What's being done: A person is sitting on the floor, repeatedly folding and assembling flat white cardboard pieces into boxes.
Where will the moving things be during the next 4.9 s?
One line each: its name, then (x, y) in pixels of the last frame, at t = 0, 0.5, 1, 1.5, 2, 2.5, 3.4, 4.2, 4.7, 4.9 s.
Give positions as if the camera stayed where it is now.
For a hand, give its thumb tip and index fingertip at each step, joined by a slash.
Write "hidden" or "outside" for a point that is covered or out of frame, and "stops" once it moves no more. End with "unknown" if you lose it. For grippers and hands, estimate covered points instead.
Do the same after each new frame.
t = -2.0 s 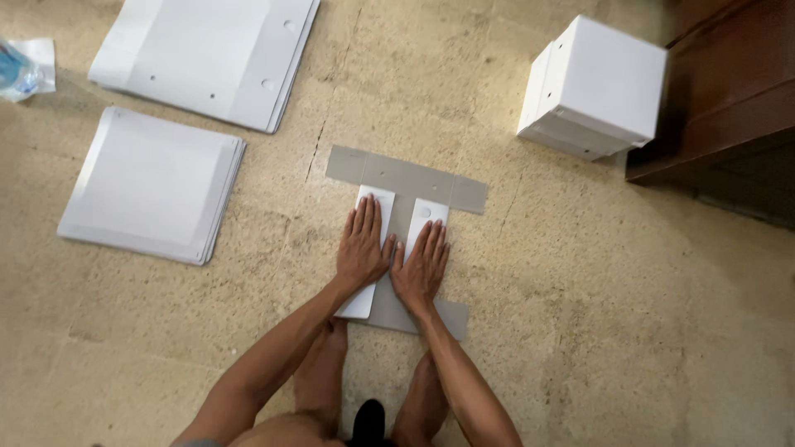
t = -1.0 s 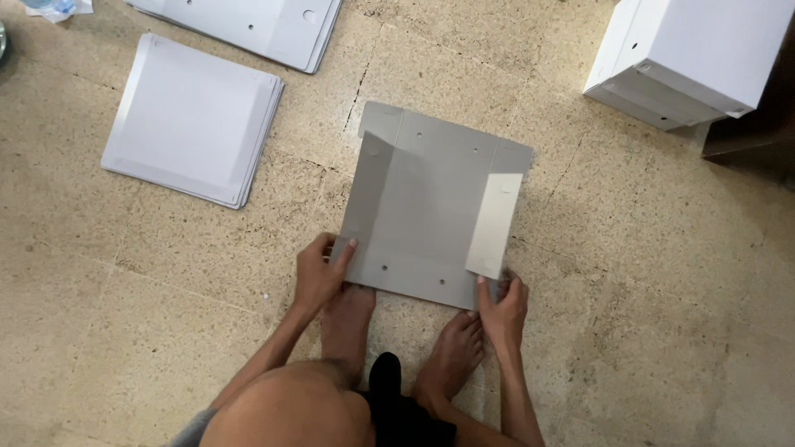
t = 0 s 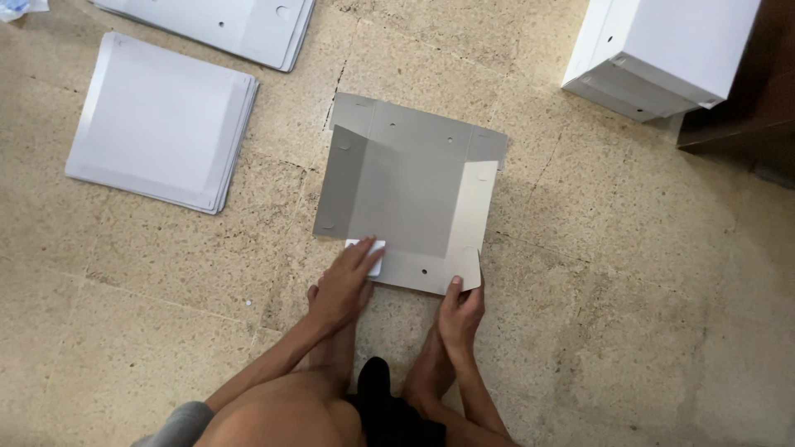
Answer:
grey and white cardboard box base: (409, 199) (411, 199) (401, 188) (391, 185) (391, 185) (383, 185) (375, 186) (389, 204) (383, 204) (380, 210)
left hand: (368, 281)/(383, 250) (355, 250)/(352, 233) (444, 262)/(444, 253) (435, 244)/(432, 243) (431, 243)/(433, 245) (431, 239)/(429, 239) (361, 289)/(352, 266) (458, 139)/(472, 119) (460, 139)/(461, 138) (456, 150)/(454, 157)
right hand: (456, 279)/(475, 265) (464, 274)/(475, 274) (477, 258)/(470, 254) (445, 241)/(439, 250) (443, 242)/(439, 250) (435, 242)/(427, 249) (432, 255)/(424, 246) (465, 182)/(478, 185) (470, 193)/(460, 205) (463, 192)/(455, 205)

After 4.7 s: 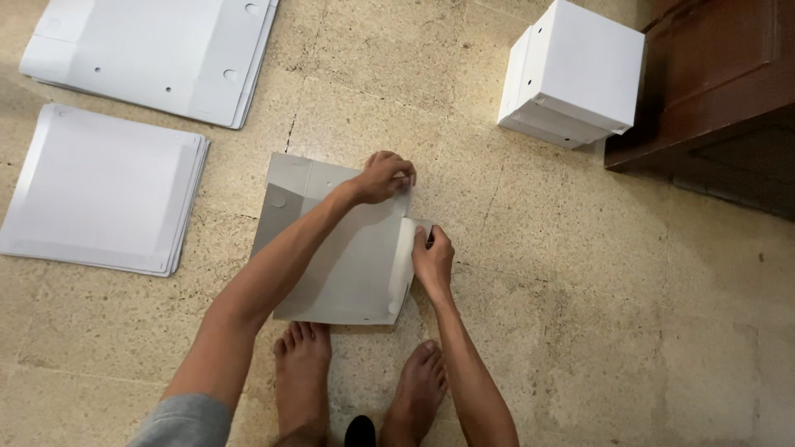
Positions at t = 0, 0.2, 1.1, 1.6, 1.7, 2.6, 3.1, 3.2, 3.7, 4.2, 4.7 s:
grey and white cardboard box base: (343, 248) (339, 255) (337, 259) (336, 263) (336, 268) (339, 274) (339, 275) (339, 275) (337, 273) (369, 256) (390, 226)
left hand: (410, 180)/(411, 179) (406, 192)/(406, 198) (423, 175)/(426, 162) (405, 181)/(408, 195) (403, 187)/(403, 197) (400, 242)/(398, 236) (405, 247)/(402, 244) (406, 247)/(403, 244) (412, 255)/(415, 247) (426, 298)/(424, 302) (339, 281)/(353, 273)
right hand: (425, 230)/(417, 242) (417, 230)/(412, 243) (411, 235)/(404, 244) (413, 237)/(409, 248) (412, 237)/(409, 248) (405, 237)/(405, 249) (406, 239)/(404, 249) (405, 236)/(402, 247) (421, 236)/(407, 255) (457, 239)/(456, 235) (470, 252)/(480, 238)

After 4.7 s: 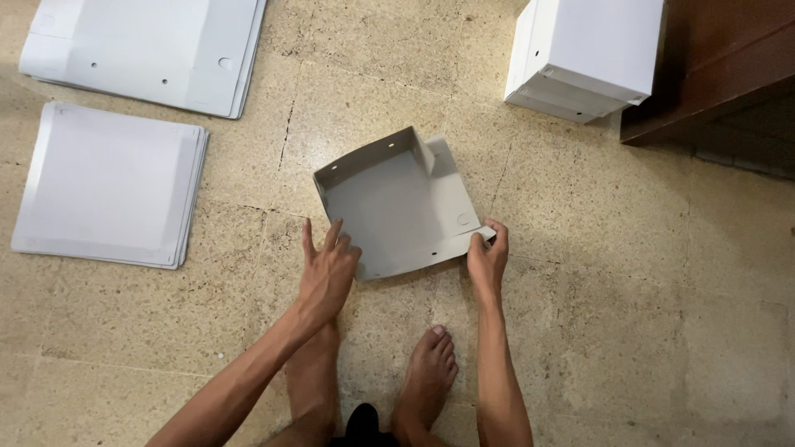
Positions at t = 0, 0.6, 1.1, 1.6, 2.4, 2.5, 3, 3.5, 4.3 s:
grey and white cardboard box base: (391, 211) (362, 194) (360, 193) (352, 189) (347, 188) (348, 187) (341, 186) stops
left hand: (341, 268)/(355, 260) (406, 275)/(403, 274) (388, 265)/(389, 267) (384, 243)/(376, 257) (374, 242)/(370, 251) (378, 245)/(371, 253) (378, 251)/(373, 255) (375, 254)/(375, 251) (383, 283)/(376, 251)
right hand: (474, 235)/(485, 220) (420, 253)/(423, 265) (418, 253)/(419, 262) (391, 254)/(392, 263) (382, 255)/(389, 264) (384, 252)/(390, 262) (380, 255)/(383, 262) (374, 254)/(376, 264) (378, 242)/(348, 267)

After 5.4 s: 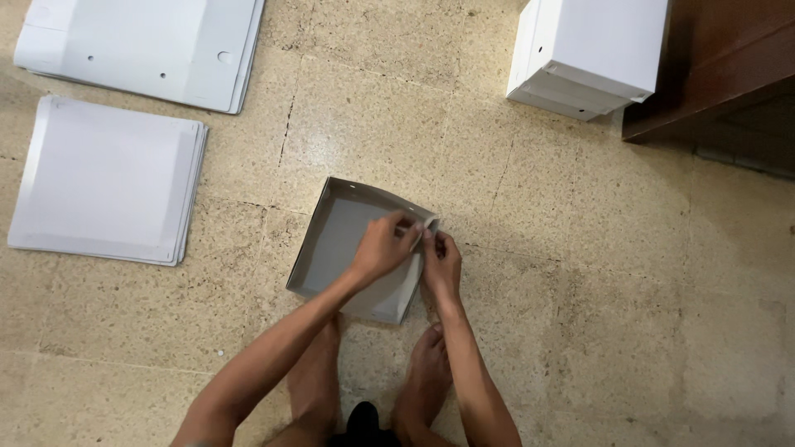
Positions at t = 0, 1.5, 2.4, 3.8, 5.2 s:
left hand: (423, 227)/(418, 224) (419, 206)/(416, 207) (419, 212)/(420, 211) (415, 217)/(422, 207) (331, 202)/(333, 193)
right hand: (426, 230)/(429, 232) (418, 210)/(422, 220) (409, 213)/(417, 226) (430, 211)/(423, 214) (419, 210)/(423, 204)

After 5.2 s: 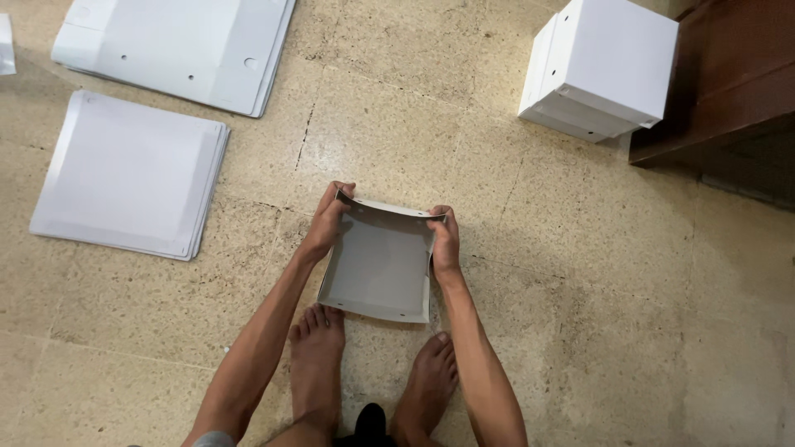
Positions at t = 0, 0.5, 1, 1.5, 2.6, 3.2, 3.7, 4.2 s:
grey and white cardboard box base: (379, 262) (378, 263) (377, 264) (384, 260) (399, 190) stops
grey and white cardboard lid sheet: (129, 173) (129, 173) (129, 173) (129, 173) (129, 173) (118, 181) (112, 179) outside
left hand: (348, 207)/(350, 199) (349, 213)/(350, 205) (349, 214)/(352, 203) (347, 207)/(341, 178) (267, 182)/(246, 149) (211, 147)/(200, 128) (179, 145)/(185, 121) outside
right hand: (431, 221)/(435, 215) (422, 229)/(434, 221) (422, 229)/(435, 222) (448, 229)/(452, 211) (406, 259)/(445, 227) (408, 264)/(447, 229) (421, 256)/(449, 232) (420, 258)/(446, 232)

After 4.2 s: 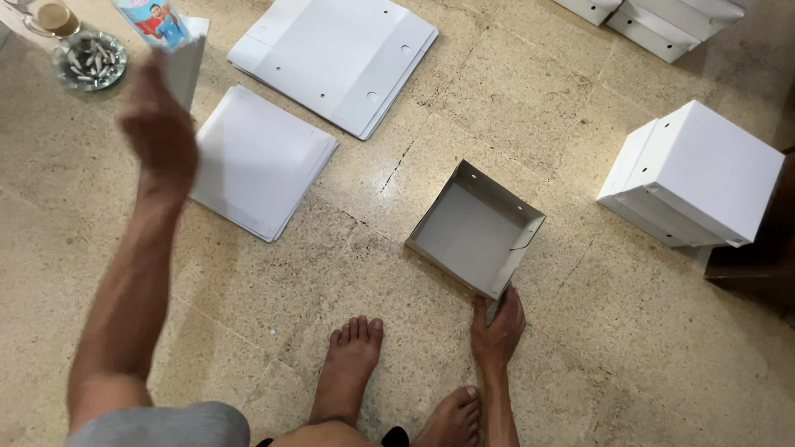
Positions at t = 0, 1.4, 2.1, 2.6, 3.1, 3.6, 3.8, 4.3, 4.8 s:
grey and white cardboard box base: (475, 230) (485, 198) stops
grey and white cardboard lid sheet: (184, 87) (438, 329) (452, 354) (452, 346) (513, 366) (488, 371) (513, 366) (538, 310) (509, 287)
left hand: (163, 73)/(156, 53) (424, 235)/(429, 226) (519, 308)/(518, 306) (521, 310)/(520, 312) (566, 403)/(572, 364) outside/(558, 411) outside/(579, 418) (498, 368)/(525, 364) (505, 373)/(499, 358)
right hand: (479, 300)/(509, 283) (531, 314)/(522, 318) (530, 315)/(527, 309) (532, 329)/(529, 320) (593, 364)/(594, 360) (571, 380)/(568, 380) (599, 395)/(601, 387) (557, 386)/(560, 386) (515, 356)/(511, 359)

